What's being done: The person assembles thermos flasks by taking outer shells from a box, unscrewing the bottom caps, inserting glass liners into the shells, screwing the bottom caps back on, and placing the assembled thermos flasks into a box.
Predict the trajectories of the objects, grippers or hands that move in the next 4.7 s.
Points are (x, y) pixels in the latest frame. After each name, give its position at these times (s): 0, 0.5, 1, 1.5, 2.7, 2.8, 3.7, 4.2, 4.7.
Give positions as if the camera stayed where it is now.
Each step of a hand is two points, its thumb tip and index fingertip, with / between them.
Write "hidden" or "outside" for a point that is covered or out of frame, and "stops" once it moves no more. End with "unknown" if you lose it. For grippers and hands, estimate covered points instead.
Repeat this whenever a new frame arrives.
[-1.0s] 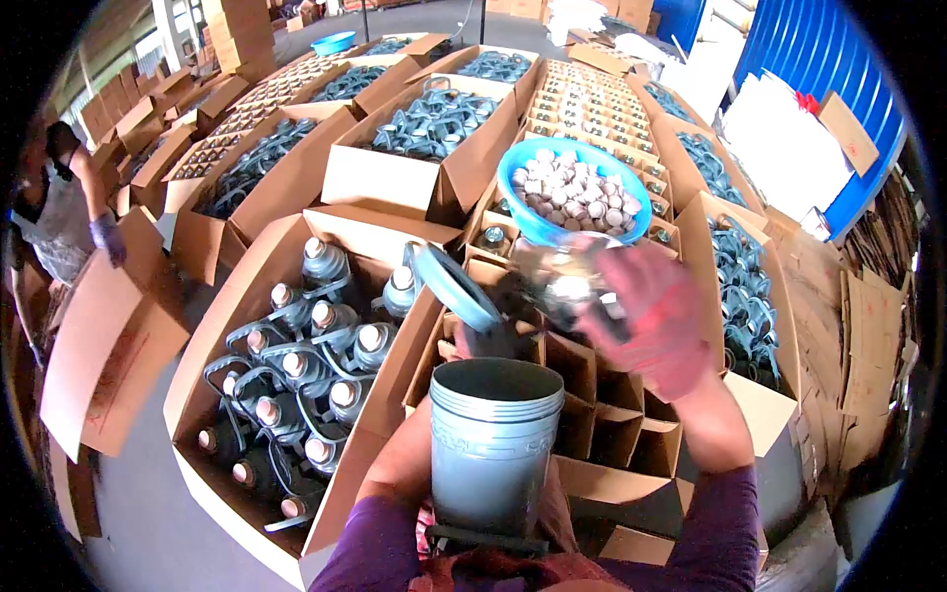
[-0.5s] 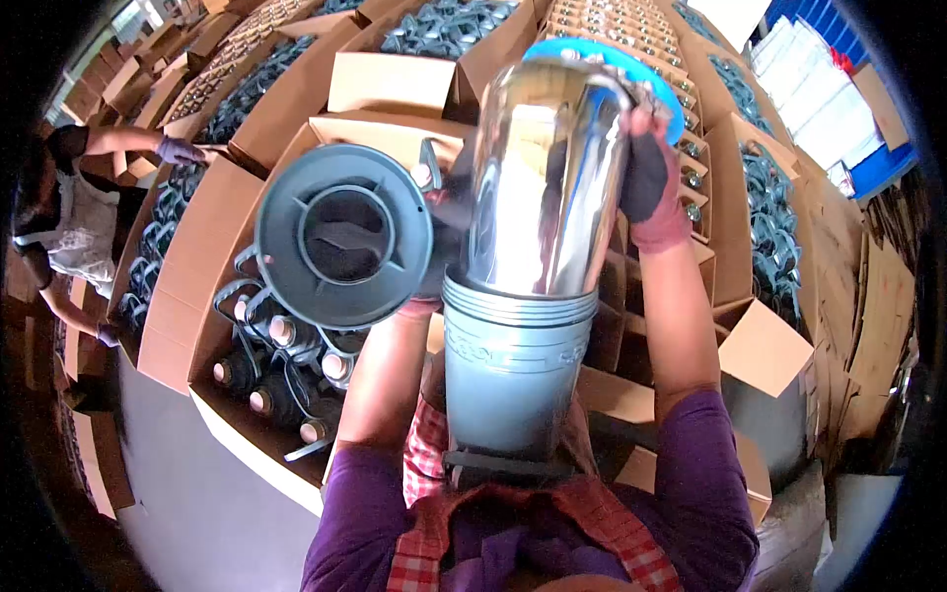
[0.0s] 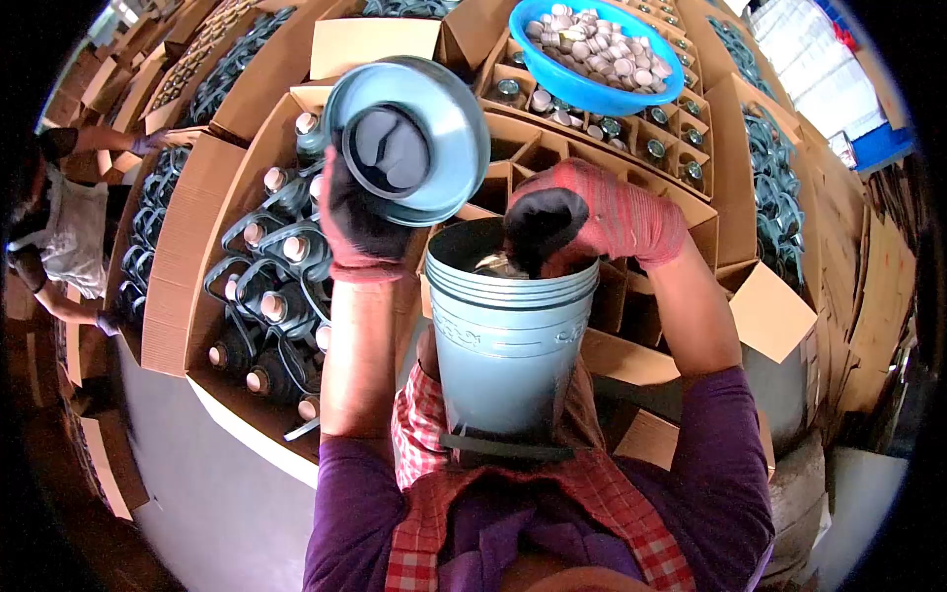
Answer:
blue-grey plastic thermos shell: (507, 343) (512, 349) (503, 370) (500, 375) (496, 344) (496, 349) (536, 417) (523, 357) (356, 165)
round blue-grey bottom cap: (407, 141) (529, 243) (504, 268) (504, 268) (506, 242) (518, 242) (595, 345) (563, 240) (287, 120)
left hand: (331, 151)/(365, 120) (459, 288)/(481, 214) (441, 352)/(437, 246) (488, 348)/(475, 239) (438, 256)/(462, 223) (508, 296)/(506, 229) (530, 371)/(541, 334) (450, 409)/(445, 382) (351, 200)/(370, 187)
right hand: (551, 275)/(510, 226) (628, 214)/(555, 185) (601, 298)/(566, 226) (532, 324)/(538, 233) (635, 204)/(533, 188) (629, 183)/(515, 184) (589, 366)/(601, 307) (632, 258)/(615, 211) (407, 261)/(420, 223)

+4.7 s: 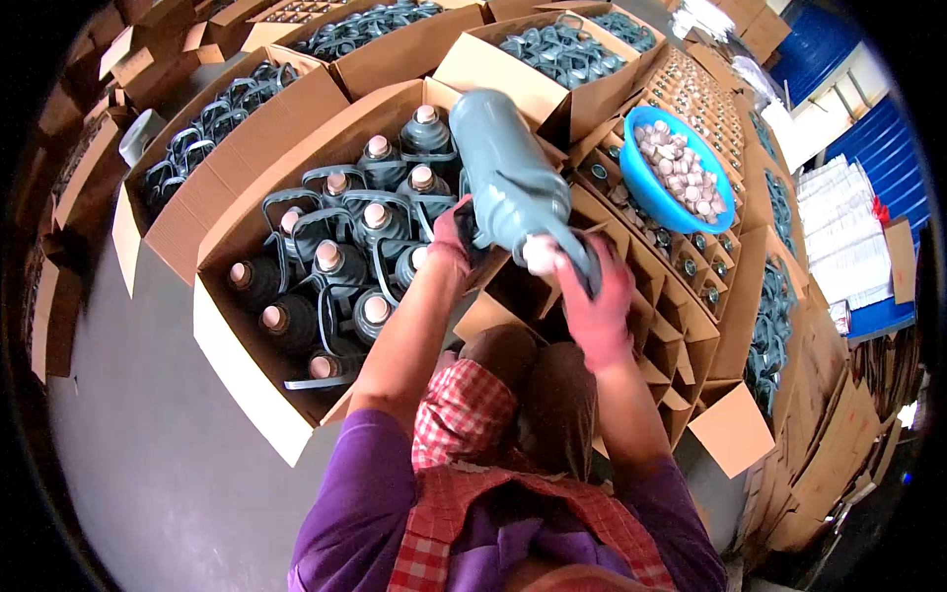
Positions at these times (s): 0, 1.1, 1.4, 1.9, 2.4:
blue-grey plastic thermos shell: (511, 175) (555, 126) (494, 134) (472, 147) (480, 156)
small pale cork stopper: (539, 255) (645, 131) (518, 136) (474, 125) (478, 137)
left hand: (471, 200)/(492, 198) (423, 138)/(412, 132) (422, 138)/(415, 136) (433, 169)/(431, 156) (498, 311)/(516, 298)
right hand: (555, 265)/(574, 242) (633, 142)/(645, 131) (492, 152)/(499, 136) (453, 187)/(459, 170) (600, 356)/(608, 349)

